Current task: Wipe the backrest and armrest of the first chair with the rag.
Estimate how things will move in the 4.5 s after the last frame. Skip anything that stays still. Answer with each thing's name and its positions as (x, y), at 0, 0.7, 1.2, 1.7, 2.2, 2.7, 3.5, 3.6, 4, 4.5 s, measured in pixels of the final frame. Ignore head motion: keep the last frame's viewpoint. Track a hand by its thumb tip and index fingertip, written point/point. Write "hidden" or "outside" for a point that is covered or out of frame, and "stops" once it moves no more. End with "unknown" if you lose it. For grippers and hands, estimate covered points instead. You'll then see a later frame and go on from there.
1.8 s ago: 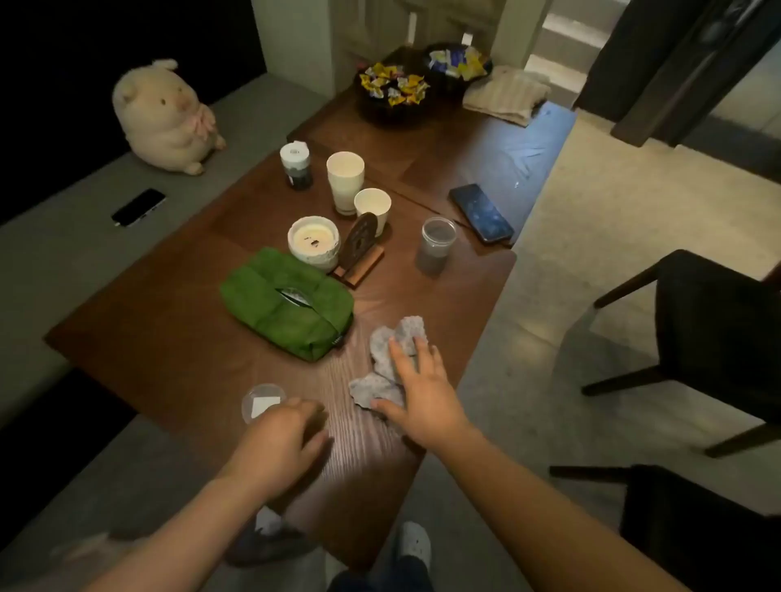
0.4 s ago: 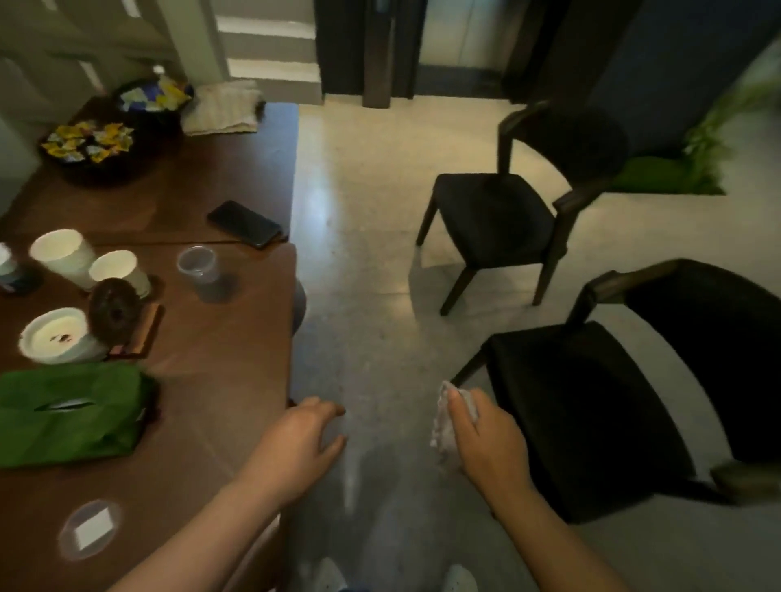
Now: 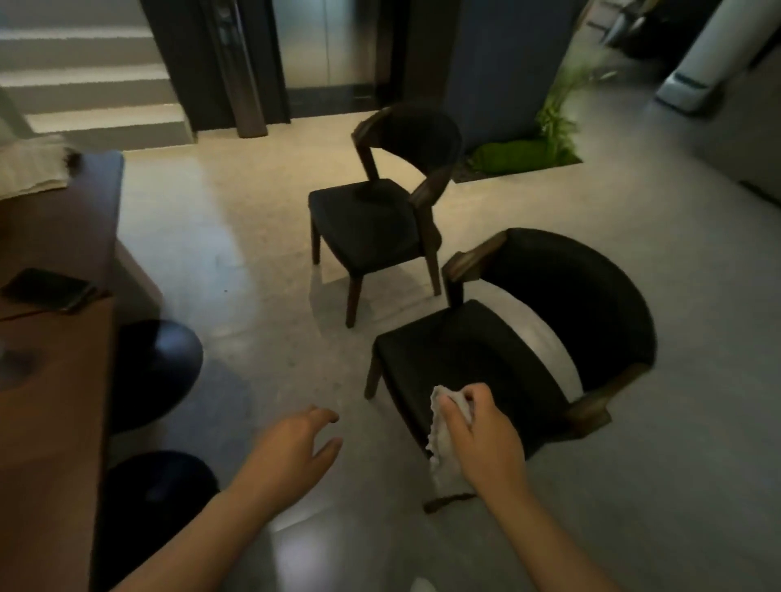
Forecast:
gray rag: (445, 437) (602, 454) (613, 388) (585, 394) (570, 387) (536, 407) (550, 370) (549, 372) (569, 369) (595, 374)
left hand: (345, 433)/(343, 408) (491, 419)/(493, 406) (504, 402)/(503, 391) (505, 420)/(500, 412) (482, 410)/(477, 403) (483, 404)/(476, 395) (538, 352)/(534, 357) (538, 352)/(531, 354) (569, 366)/(569, 358) (605, 370)/(600, 372)
right hand: (444, 399)/(452, 403) (595, 432)/(603, 425) (614, 383)/(629, 374) (581, 416)/(587, 390) (568, 387)/(572, 376) (537, 396)/(539, 396) (567, 361)/(563, 347) (594, 371)/(591, 358) (616, 410)/(617, 404) (605, 414)/(605, 405)

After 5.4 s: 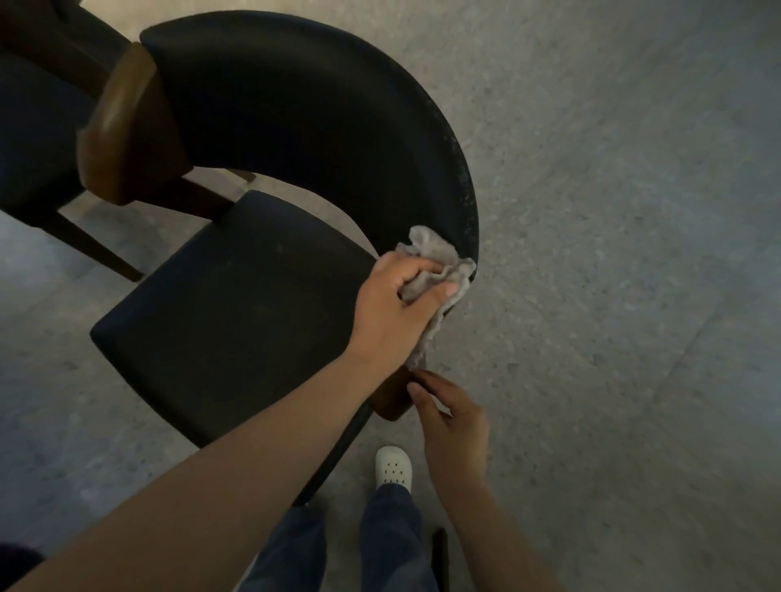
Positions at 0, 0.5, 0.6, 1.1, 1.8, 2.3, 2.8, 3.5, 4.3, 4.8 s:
gray rag: (437, 280) (384, 296) (385, 273) (454, 244) (422, 269) (382, 299) (386, 259) (433, 228) (394, 252) (369, 291)
left hand: (447, 282)/(442, 274) (394, 284)/(393, 285) (397, 265)/(393, 259) (482, 270)/(468, 248) (432, 266)/(428, 259) (391, 293)/(389, 284) (399, 258)/(393, 244) (457, 224)/(442, 228) (401, 247)/(400, 245) (375, 285)/(375, 280)
right hand: (413, 386)/(414, 369) (447, 352)/(443, 333) (454, 325)/(456, 302) (444, 338)/(448, 312) (450, 324)/(452, 301) (451, 315)/(431, 303) (452, 317)/(436, 301) (451, 319)/(460, 298) stops

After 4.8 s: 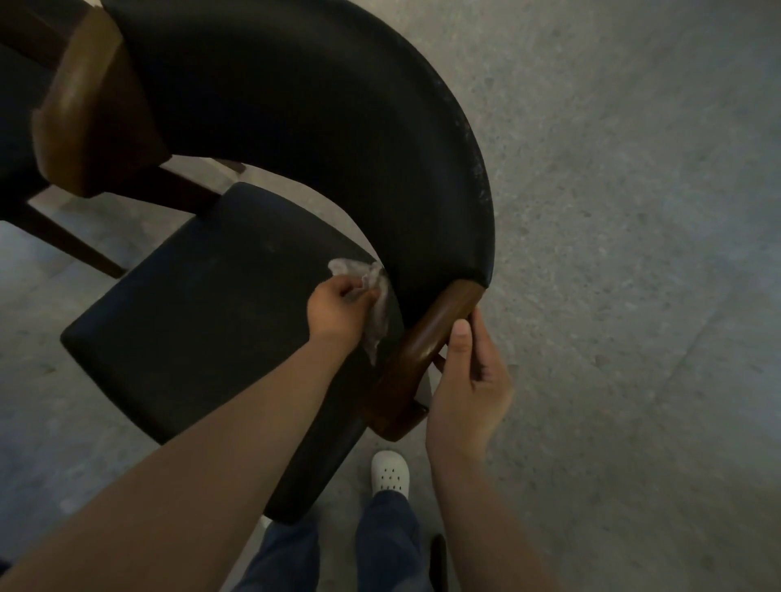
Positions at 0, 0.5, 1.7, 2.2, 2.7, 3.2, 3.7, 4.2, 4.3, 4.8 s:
gray rag: (369, 295) (372, 213) (464, 174) (391, 223) (387, 246) (376, 278) (421, 158) (426, 169) (400, 201) (395, 225)
left hand: (375, 289)/(375, 283) (383, 214)/(377, 201) (508, 206)/(486, 182) (408, 217)/(398, 214) (394, 245)/(388, 245) (382, 274)/(383, 266) (444, 161)/(428, 147) (455, 166)/(439, 164) (421, 193)/(408, 189) (406, 232)/(402, 226)
right hand: (464, 331)/(470, 305) (484, 315)/(459, 308) (481, 315)/(457, 308) (483, 315)/(453, 310) (479, 316)/(458, 312) (477, 315)/(453, 312) (482, 314)/(442, 327) (480, 318)/(454, 315) stops

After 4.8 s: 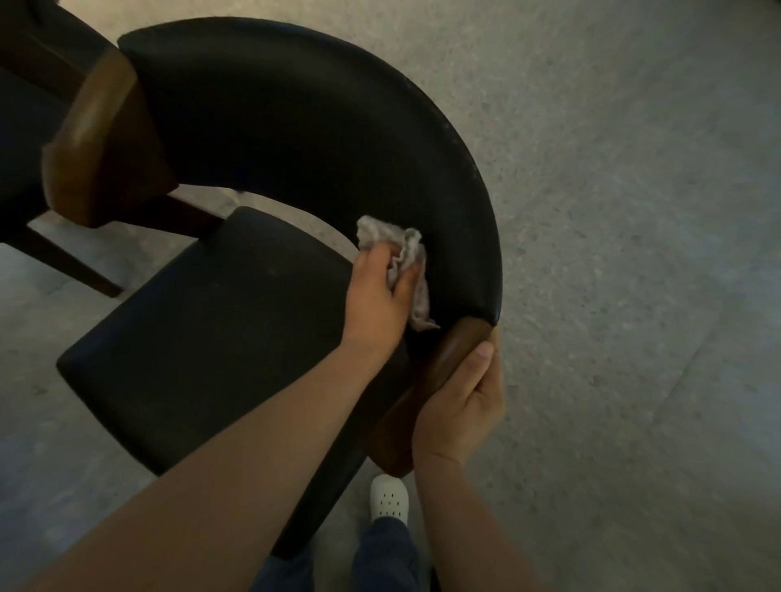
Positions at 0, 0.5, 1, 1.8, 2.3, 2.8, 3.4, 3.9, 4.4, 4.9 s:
gray rag: (402, 259) (384, 291) (387, 252) (441, 173) (391, 228) (392, 229) (391, 241) (380, 253) (373, 226) (405, 218)
left hand: (412, 266)/(408, 259) (381, 289)/(387, 283) (386, 254)/(386, 245) (478, 171)/(459, 174) (408, 226)/(400, 224) (412, 223)/(410, 225) (409, 233)/(391, 217) (388, 245)/(387, 239) (381, 225)/(366, 208) (414, 214)/(414, 201)
right hand: (488, 355)/(459, 347) (488, 352)/(447, 362) (504, 232)/(482, 274) (512, 247)/(481, 271) (511, 249)/(475, 264) (513, 248)/(476, 263) (514, 247)/(475, 265) (513, 247)/(480, 270) (515, 250)/(476, 261) (515, 252)/(480, 256)

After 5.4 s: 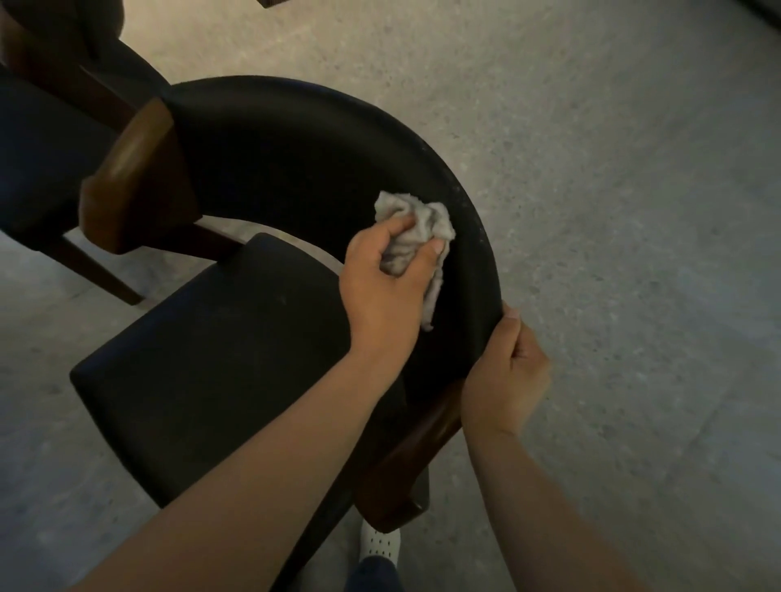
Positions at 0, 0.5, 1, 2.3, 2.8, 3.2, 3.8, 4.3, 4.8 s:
gray rag: (416, 240) (453, 236) (432, 253) (394, 284) (377, 320) (365, 322) (364, 257) (433, 193) (432, 193)
left hand: (434, 244)/(414, 217) (481, 238)/(459, 233) (448, 242)/(435, 242) (411, 279)/(402, 275) (375, 309)/(372, 304) (367, 312)/(361, 300) (369, 246)/(367, 235) (456, 179)/(424, 159) (470, 185)/(426, 180)
right hand: (520, 316)/(483, 311) (517, 315)/(483, 317) (516, 315)/(479, 325) (518, 317)/(488, 300) (518, 318)/(480, 320) (512, 313)/(474, 333) (517, 248)/(482, 263) (506, 256)/(481, 275) (510, 257)/(479, 269)

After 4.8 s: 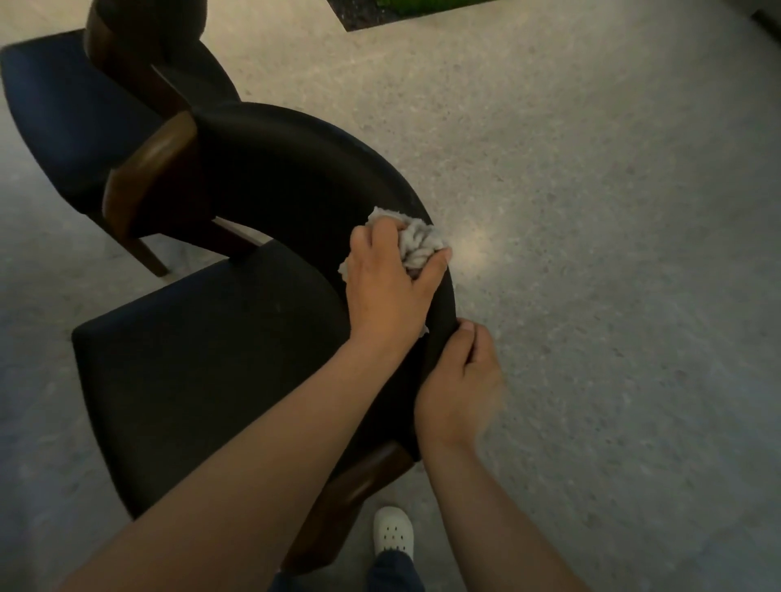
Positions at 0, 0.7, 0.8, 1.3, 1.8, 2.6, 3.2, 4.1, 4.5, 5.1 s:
gray rag: (410, 248) (409, 259) (408, 257) (401, 249) (405, 255) (352, 303) (349, 300) (407, 228) (409, 229) (376, 239)
left hand: (447, 248)/(407, 234) (443, 255)/(407, 243) (440, 252)/(405, 244) (431, 239)/(404, 235) (442, 249)/(409, 246) (360, 282)/(348, 283) (358, 297)/(347, 289) (427, 217)/(408, 198) (435, 225)/(413, 228) (405, 249)/(393, 241)

